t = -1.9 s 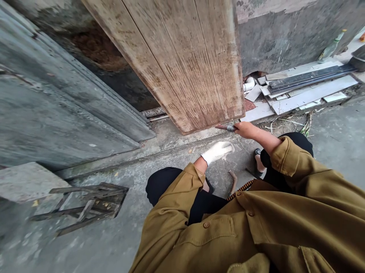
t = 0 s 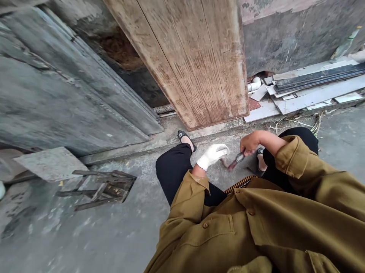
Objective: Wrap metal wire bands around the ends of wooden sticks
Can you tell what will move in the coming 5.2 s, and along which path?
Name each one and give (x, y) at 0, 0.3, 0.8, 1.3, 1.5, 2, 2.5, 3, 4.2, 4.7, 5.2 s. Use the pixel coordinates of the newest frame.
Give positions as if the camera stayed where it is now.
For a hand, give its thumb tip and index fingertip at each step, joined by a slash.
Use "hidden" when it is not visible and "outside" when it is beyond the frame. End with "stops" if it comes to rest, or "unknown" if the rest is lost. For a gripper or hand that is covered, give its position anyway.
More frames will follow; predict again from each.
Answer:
wooden stick with wire band: (231, 122) (230, 120) (230, 142) (222, 125) (220, 130) (232, 110) (244, 155) (224, 131) (233, 115) (235, 155) (238, 139)
curved wooden stick: (225, 164) (226, 163) (230, 167) (229, 164) (228, 157) (230, 156) (230, 158) (230, 158) (221, 161) (225, 164) (225, 163)
left hand: (229, 152)/(229, 154) (229, 149)/(230, 152) (227, 147)/(228, 149) (230, 146)/(231, 149) (224, 143)/(228, 140) (226, 143)/(229, 143) (226, 149)/(228, 149) (229, 143)/(229, 144) (230, 146)/(232, 148) (226, 146)/(227, 147) (232, 155)/(233, 157)

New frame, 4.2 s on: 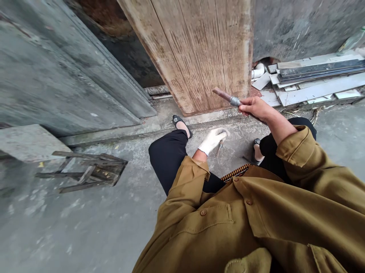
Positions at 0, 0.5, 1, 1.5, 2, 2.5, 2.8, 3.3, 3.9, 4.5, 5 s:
wooden stick with wire band: (235, 102) (234, 144) (236, 128) (238, 98) (233, 130) (237, 131) (234, 140) (236, 135) (234, 109) (237, 96) (233, 134)
coil of thin metal wire: (223, 133) (220, 134) (227, 140) (225, 136) (218, 134) (227, 139) (218, 133) (223, 137) (228, 140) (225, 136) (217, 131)
curved wooden stick: (219, 149) (223, 152) (222, 152) (224, 158) (226, 165) (226, 160) (227, 160) (230, 157) (236, 155) (229, 151) (235, 148)
left hand: (229, 135)/(230, 137) (224, 134)/(225, 135) (230, 144)/(231, 146) (229, 138)/(230, 140) (227, 134)/(226, 136) (230, 141)/(230, 144) (223, 131)/(223, 134) (229, 139)/(228, 142) (231, 141)/(232, 145) (230, 137)/(230, 141) (221, 130)/(222, 134)
right hand: (237, 110)/(237, 113) (243, 143)/(241, 143) (242, 130)/(242, 129) (239, 107)/(238, 110) (242, 136)/(238, 137) (244, 132)/(243, 132) (243, 142)/(238, 142) (243, 135)/(243, 135) (239, 116)/(238, 118) (237, 105)/(236, 108) (241, 139)/(237, 139)

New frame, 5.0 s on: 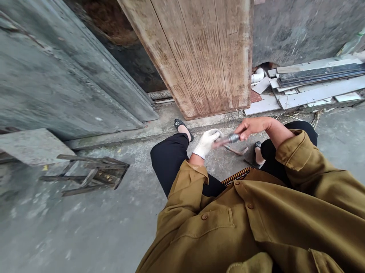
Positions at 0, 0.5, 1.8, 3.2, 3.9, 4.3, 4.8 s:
wooden stick with wire band: (233, 137) (232, 127) (232, 109) (235, 106) (232, 124) (234, 119) (237, 118)
coil of thin metal wire: (218, 135) (231, 144) (227, 142) (221, 138) (223, 140) stops
left hand: (222, 134)/(223, 137) (235, 145)/(235, 148) (233, 142)/(232, 146) (225, 139)/(225, 141) unknown
right hand: (242, 142)/(238, 143) (239, 131)/(239, 131) (235, 117)/(232, 118) (237, 115)/(234, 118) (238, 129)/(236, 131) (241, 124)/(242, 124) (243, 126)/(240, 127)

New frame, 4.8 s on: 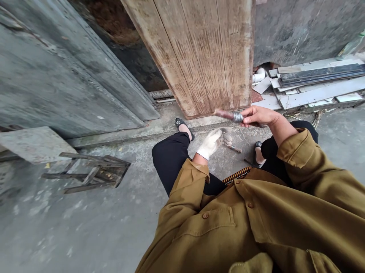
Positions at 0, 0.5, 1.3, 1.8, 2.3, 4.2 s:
wooden stick with wire band: (238, 117) (237, 108) (234, 110) (240, 146) (241, 133) (234, 114)
curved wooden stick: (233, 149) (233, 149) (234, 149) (230, 147) (233, 148) (217, 153)
left hand: (222, 131)/(229, 132) (228, 135)/(231, 136) (231, 138)/(233, 141) (227, 139)/(228, 141) (230, 141)/(231, 144) (227, 135)/(228, 138)
right hand: (245, 125)/(241, 126) (240, 114)/(240, 117) (236, 118)/(235, 119) (249, 146)/(244, 146) (248, 132)/(247, 133) (237, 124)/(237, 127)

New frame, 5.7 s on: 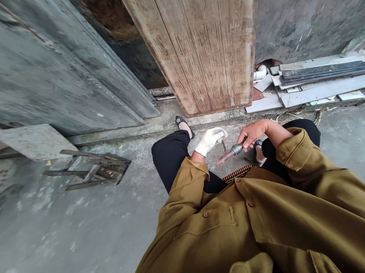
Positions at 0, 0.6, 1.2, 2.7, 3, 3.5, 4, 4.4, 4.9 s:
wooden stick with wire band: (237, 149) (239, 143) (238, 119) (238, 132) (235, 150) (241, 127) (231, 119) (239, 114) (233, 142)
coil of thin metal wire: (221, 134) (219, 133) (226, 138) (228, 141) (224, 138) (227, 139) (222, 136) (226, 142) (213, 132)
curved wooden stick: (224, 147) (224, 151) stops
left hand: (226, 134)/(227, 136) (222, 132)/(223, 136) (230, 139)/(230, 143) (233, 143)/(233, 146) (230, 139)/(228, 141) (232, 141)/(231, 145) (228, 136)/(228, 139) (230, 144)/(229, 147) (216, 129)/(217, 133)
right hand: (246, 151)/(246, 151) (247, 144)/(247, 144) (245, 125)/(244, 123) (241, 135)/(246, 134) (242, 151)/(246, 148) (244, 131)/(249, 131) (235, 125)/(237, 129) (241, 120)/(246, 122) (237, 146)/(245, 144)

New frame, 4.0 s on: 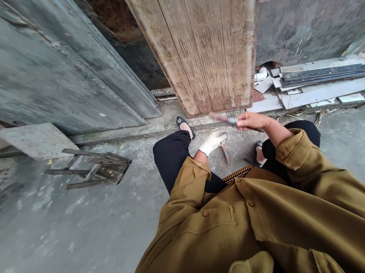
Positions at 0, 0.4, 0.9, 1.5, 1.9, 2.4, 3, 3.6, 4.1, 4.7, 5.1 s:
wooden stick with wire band: (232, 120) (239, 115) (234, 143) (235, 114) (240, 154) (246, 121) (250, 111) (243, 119) (247, 156) (249, 120) (243, 139)
coil of thin metal wire: (223, 136) (227, 142) (214, 133) (226, 141) (222, 142) (238, 149) (236, 149) (233, 148) (229, 145) (231, 150) (222, 143)
curved wooden stick: (225, 154) (225, 156) (225, 154) (226, 156) (226, 155) (234, 163) (233, 160) (231, 156) (229, 153) (238, 161) (230, 158)
left hand: (229, 136)/(229, 140) (231, 144)/(230, 148) (217, 130)/(218, 134) (231, 142)/(231, 145) (228, 144)/(227, 145) (242, 152)/(241, 153) (241, 150)/(240, 152) (238, 147)/(236, 150) (234, 145)/(233, 147) (234, 149)/(234, 151) (228, 140)/(227, 143)
right hand: (235, 125)/(238, 129) (241, 121)/(246, 123) (237, 147)/(246, 145) (239, 122)/(240, 124) (248, 153)/(248, 152) (250, 127)/(251, 125) (253, 120)/(252, 120) (247, 130)/(246, 131) (257, 157)/(255, 154) (254, 127)/(253, 124) (253, 146)/(250, 145)

